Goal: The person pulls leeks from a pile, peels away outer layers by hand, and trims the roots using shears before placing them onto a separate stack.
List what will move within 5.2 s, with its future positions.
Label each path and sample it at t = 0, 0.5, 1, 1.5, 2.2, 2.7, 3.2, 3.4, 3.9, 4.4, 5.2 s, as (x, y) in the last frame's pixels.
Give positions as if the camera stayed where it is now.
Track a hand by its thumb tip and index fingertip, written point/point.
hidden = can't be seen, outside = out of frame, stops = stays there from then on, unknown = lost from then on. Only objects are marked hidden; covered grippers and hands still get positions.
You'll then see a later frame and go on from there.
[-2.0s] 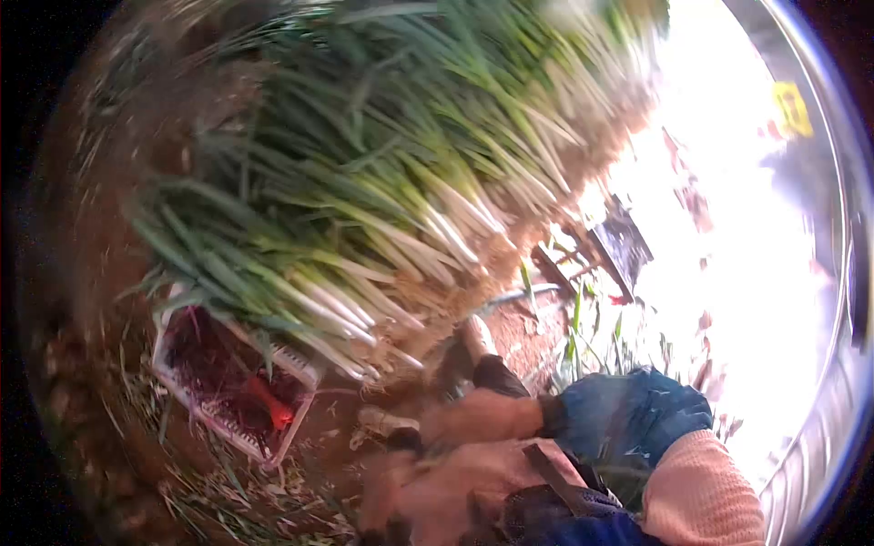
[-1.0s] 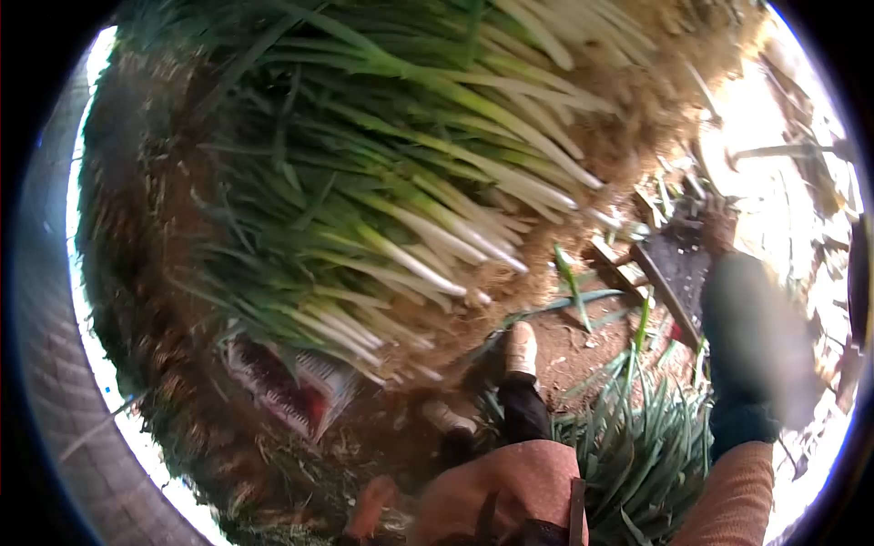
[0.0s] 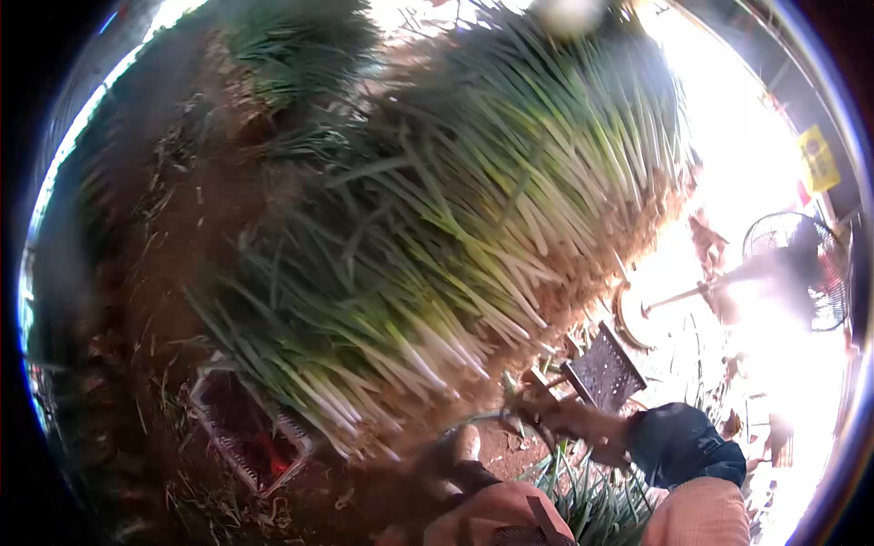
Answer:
metal nozzle trimming tool: (526, 407) outside outside outside outside outside outside outside outside outside outside
left hand: (396, 488)/(395, 485) outside outside outside outside outside outside outside outside outside outside
right hand: (544, 419)/(532, 411) outside outside outside outside outside outside outside outside outside outside

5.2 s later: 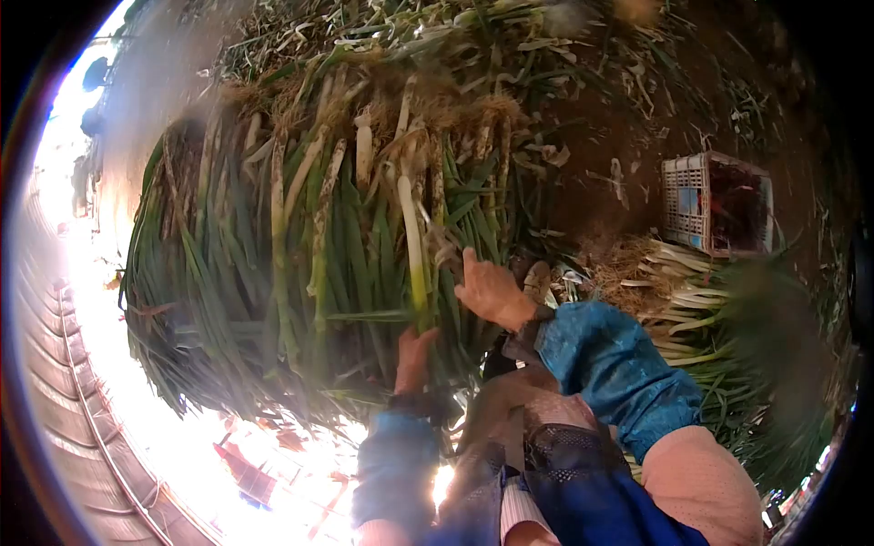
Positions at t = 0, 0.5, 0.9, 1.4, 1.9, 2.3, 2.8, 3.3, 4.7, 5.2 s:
metal nozzle trimming tool: (442, 248) (492, 253) (487, 296) (494, 325) (473, 297) (458, 248) (450, 216) (478, 253) (448, 254) (449, 365)
slender leek: (417, 266) (475, 225) (501, 228) stops
leek with bushy roots: (438, 205) (438, 205) (438, 224) (453, 243) (430, 227) (429, 269) (425, 275) (492, 232) stops
leek with white stalk: hidden (413, 245) (413, 245) (413, 245) hidden hidden hidden (425, 224) (418, 284) (416, 289)
left hand: (433, 335)/(434, 323) (475, 282)/(464, 264) (445, 281)/(436, 257) (451, 307)/(437, 298) (448, 274)/(439, 278) (452, 312)/(440, 311) (445, 326)/(439, 324) (450, 266)/(437, 247) (412, 297)/(422, 303) (403, 295)/(420, 303)
right hand: (462, 289)/(474, 255) (505, 294)/(516, 263) (503, 338)/(516, 304) (513, 369)/(524, 338) (494, 341)/(507, 305) (469, 284)/(486, 250) (463, 252)/(477, 223) (498, 296)/(509, 266) (459, 294)/(473, 264) (485, 405)/(493, 400)

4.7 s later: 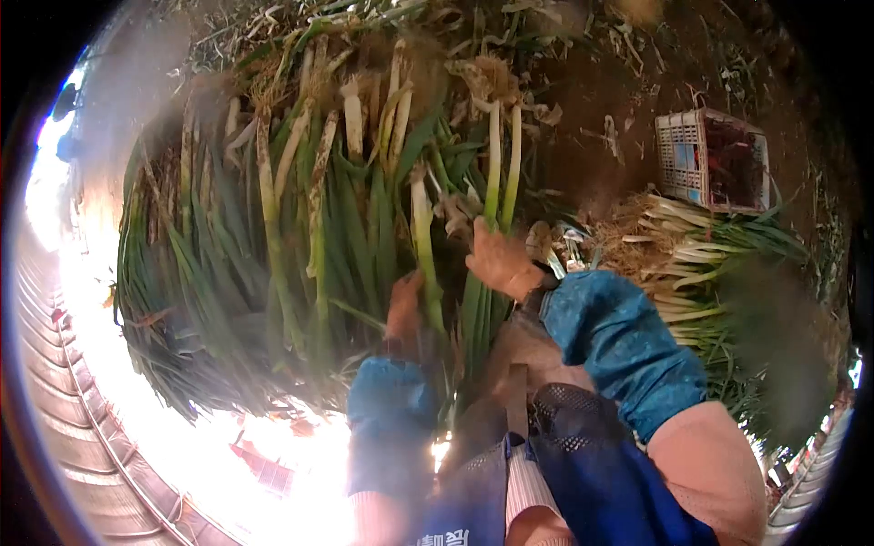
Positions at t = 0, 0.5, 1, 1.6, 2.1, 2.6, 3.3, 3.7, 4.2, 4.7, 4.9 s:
metal nozzle trimming tool: (455, 218) (469, 334) (461, 337) (448, 266) (461, 235) (454, 220) (441, 302) (437, 307) (426, 274) (413, 197) (415, 192)
leek with white stalk: (425, 253) (420, 260) (421, 257) (417, 257) (439, 248) (421, 226) stops
leek with long white stalk: (381, 157) (381, 157) (381, 157) (381, 157) (381, 157) (384, 151) (383, 203) (380, 207) (375, 216) (386, 261) (383, 260)
left hand: (421, 267)/(431, 271) (410, 266)/(429, 272) (427, 280)/(429, 271) (430, 281)/(432, 268) (448, 275)/(448, 266) (384, 195)/(379, 189) (402, 253)/(380, 247) (398, 260)/(368, 248) (398, 268)/(373, 255) (403, 317)/(388, 303) (408, 316)/(397, 301)
right hand: (471, 259)/(482, 227) (511, 372)/(518, 366) (492, 383)/(496, 340) (477, 314)/(486, 282) (494, 273)/(497, 243) (477, 261)/(483, 226) (482, 349)/(487, 309) (471, 359)/(479, 312) (454, 319)/(465, 280) (436, 241)/(447, 203) (435, 222)/(447, 188)

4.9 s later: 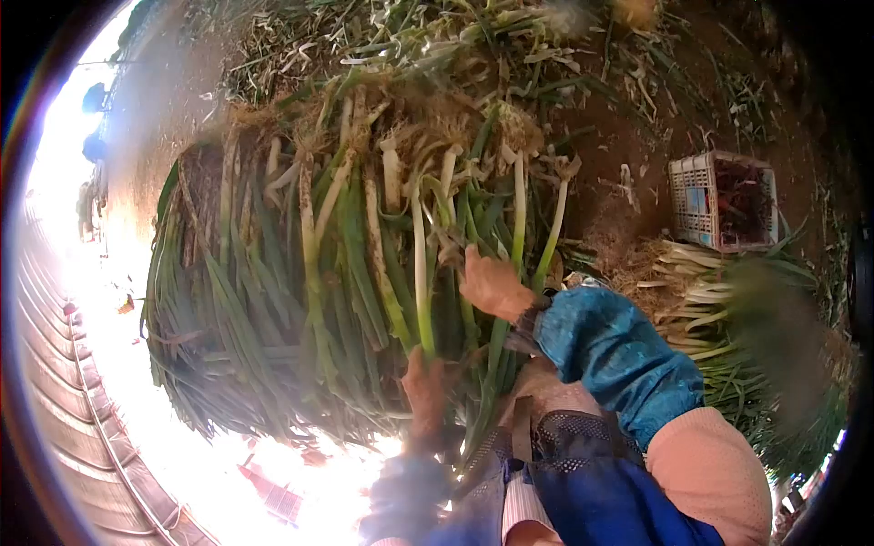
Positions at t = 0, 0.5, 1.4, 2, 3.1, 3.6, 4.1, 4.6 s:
metal nozzle trimming tool: (449, 248) (459, 277) (438, 312) (417, 298) (403, 271) (409, 273) (415, 268) (486, 280)
leek with long white stalk: (423, 311) (451, 309) (501, 256) stops
leek with speckled sheath: (388, 298) (388, 298) (403, 309) (410, 325) (414, 321) (415, 320) (413, 318) (386, 188)
left hand: (440, 359)/(430, 346) (459, 368)/(444, 351) (434, 347)/(422, 329) (447, 376)/(422, 356) (440, 378)/(418, 357) (445, 378)/(416, 360) (437, 376)/(415, 356) (410, 276)/(388, 245)
right hand: (467, 276)/(478, 245) (482, 318)/(492, 281) (466, 353)/(469, 311) (446, 337)/(450, 295) (430, 309)/(438, 270) (430, 308)/(442, 288) (431, 301)/(444, 271) (496, 327)/(508, 289)

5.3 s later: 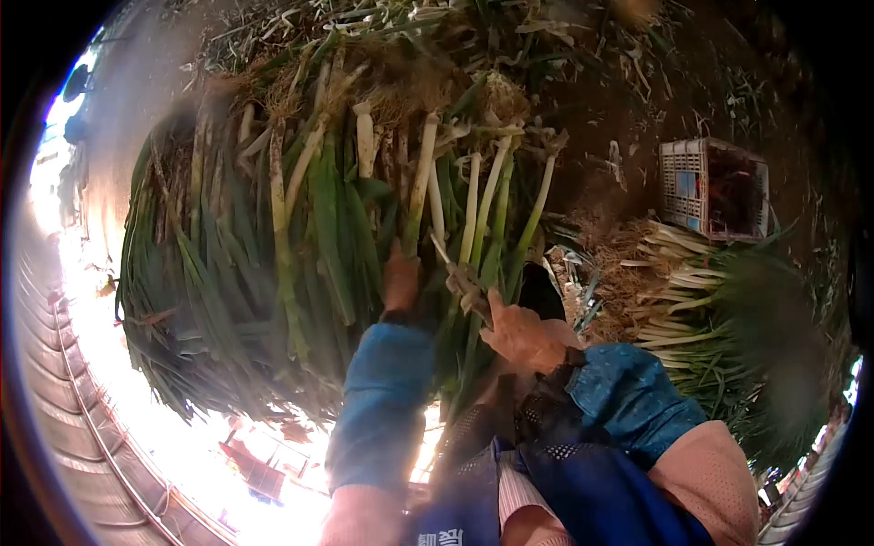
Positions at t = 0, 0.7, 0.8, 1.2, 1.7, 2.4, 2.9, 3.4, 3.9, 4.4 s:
metal nozzle trimming tool: (464, 284) (466, 313) (467, 310) (461, 263) (461, 253) (463, 288) (462, 262) (479, 245) (422, 247) (414, 277)
thick leek: (414, 216) (412, 203) (411, 216) (415, 212) (411, 198) (427, 276) (415, 325) (435, 241) (438, 223) (438, 223)
leek with green sheath: hidden hidden hidden hidden (325, 192) (325, 192) (325, 192) (325, 192) (333, 186) (356, 231)
left hand: (417, 259)/(398, 241) (409, 224)/(412, 224) (401, 163)/(411, 158) (433, 268)/(435, 271) (414, 239)/(402, 223) (437, 325)/(430, 323) (430, 385)/(425, 381) (422, 292)/(402, 272) (339, 233)/(336, 228) (394, 315)/(384, 302)
right hand: (486, 333)/(497, 288) (496, 355)/(500, 316) (499, 352)/(501, 311) (486, 307)/(495, 268) (484, 294)/(492, 257) (491, 327)/(498, 284) (484, 294)/(488, 263) (498, 291)/(502, 248) (450, 306)/(457, 256) (445, 323)/(448, 276)

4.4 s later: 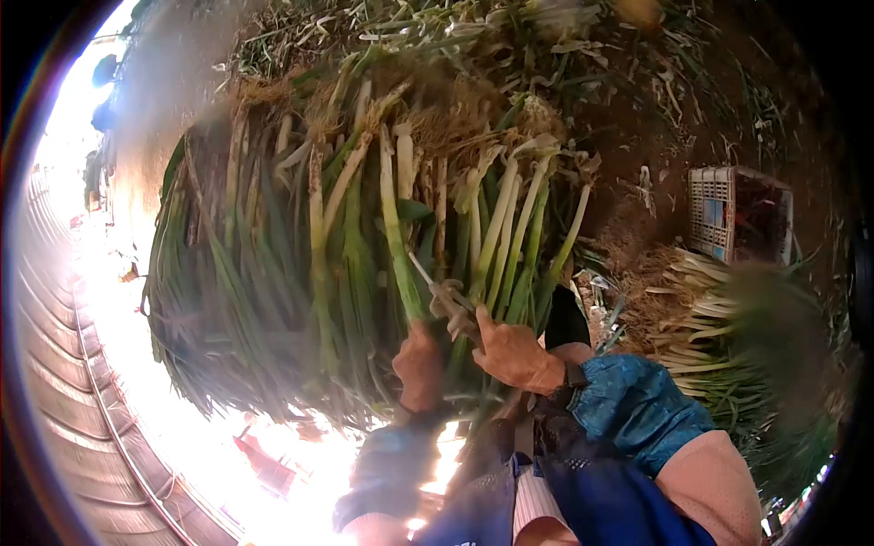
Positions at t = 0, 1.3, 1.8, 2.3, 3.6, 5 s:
metal nozzle trimming tool: (451, 304) (440, 253) (449, 260) (477, 265) (493, 314) (418, 297)
leek with green sheath: (399, 259) (411, 273) (442, 315) (458, 258) stops
thin leek: hidden hidden hidden (388, 221) (444, 291) (453, 280)
pale green leek: hidden hidden hidden hidden (424, 312) (412, 330)
left hand: (428, 337)/(420, 325) (436, 326)/(413, 303) (459, 358)/(445, 340) (403, 248)/(388, 244) (449, 352)/(427, 341) (446, 381)/(432, 352)
right hand: (478, 350)/(484, 306) (463, 301)/(473, 258) (467, 307)/(477, 263) (493, 313)/(506, 270) (514, 356)/(526, 315) (448, 336)/(447, 294)

